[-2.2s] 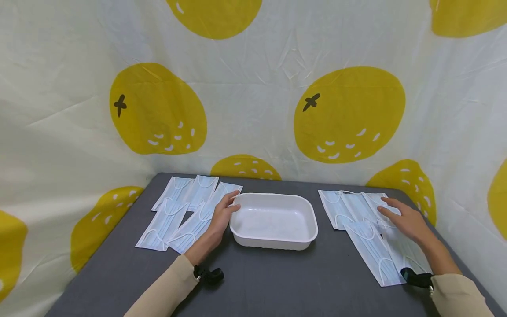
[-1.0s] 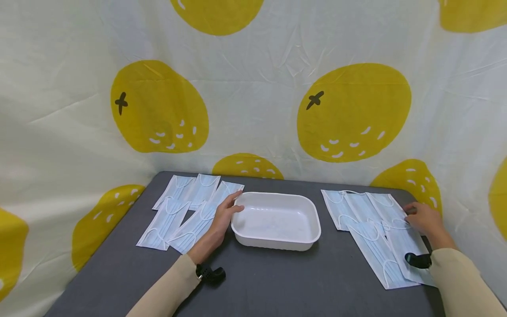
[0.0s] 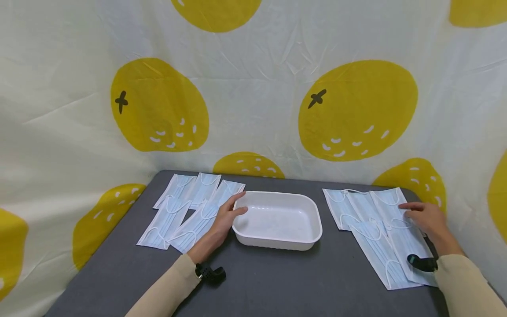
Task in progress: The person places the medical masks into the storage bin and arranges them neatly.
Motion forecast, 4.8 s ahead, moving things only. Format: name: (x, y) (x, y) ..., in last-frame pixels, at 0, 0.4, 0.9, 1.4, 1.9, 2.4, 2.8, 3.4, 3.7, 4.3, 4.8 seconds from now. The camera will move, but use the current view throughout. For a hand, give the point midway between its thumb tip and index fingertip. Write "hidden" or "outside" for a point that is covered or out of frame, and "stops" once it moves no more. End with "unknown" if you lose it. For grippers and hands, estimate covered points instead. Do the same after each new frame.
light blue medical mask: (393, 209) (395, 204) (401, 190) (386, 170) (353, 168) (326, 174) (309, 180) (289, 193) (284, 198) (281, 213) (275, 218)
right hand: (412, 212) (413, 206) (416, 188) (403, 167) (369, 163) (339, 169) (321, 174) (298, 188) (292, 193) (283, 205) (278, 210)

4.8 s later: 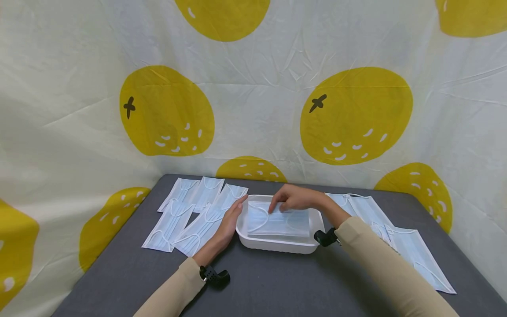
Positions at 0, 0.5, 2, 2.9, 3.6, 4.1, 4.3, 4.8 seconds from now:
right hand: (280, 212) (281, 212) (286, 213) (282, 213) (281, 211) (288, 205) (299, 202) (339, 208)

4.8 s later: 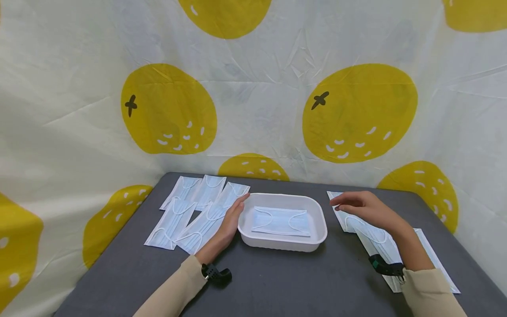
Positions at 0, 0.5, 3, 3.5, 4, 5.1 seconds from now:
right hand: (341, 206) (390, 207) unknown

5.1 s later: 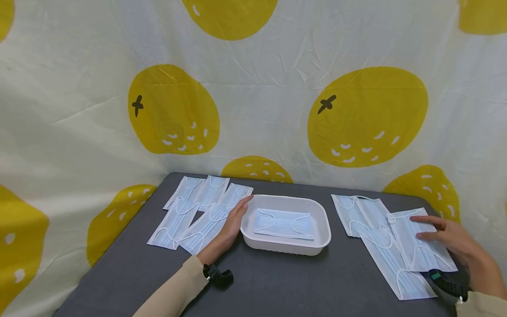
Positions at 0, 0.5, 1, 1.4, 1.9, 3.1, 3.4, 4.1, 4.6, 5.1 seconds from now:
light blue medical mask: hidden hidden (405, 215) (395, 213) (387, 212) (361, 211) (353, 212) (332, 209) (317, 206) (306, 205)

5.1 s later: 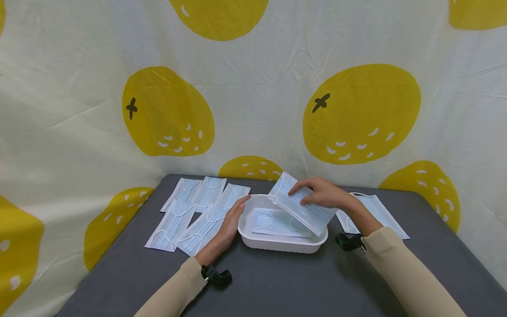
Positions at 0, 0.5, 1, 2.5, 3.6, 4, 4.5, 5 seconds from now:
light blue medical mask: (302, 204) (289, 210) (286, 218) (284, 219) stops
right hand: (300, 200) (290, 205) (288, 213) (281, 212) (278, 212) (278, 213) (278, 208) (283, 204)

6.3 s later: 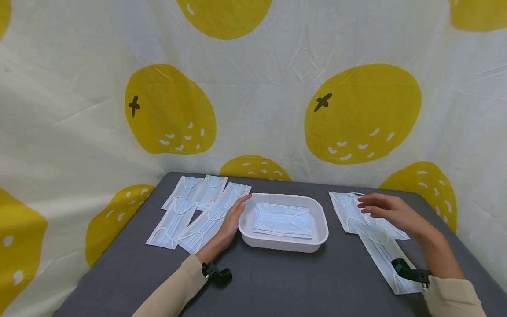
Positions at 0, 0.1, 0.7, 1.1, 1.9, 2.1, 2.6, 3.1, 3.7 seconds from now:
right hand: (368, 207) (372, 208) (387, 217) (392, 224) (401, 230) (400, 231) (398, 231) (392, 231) (396, 236)

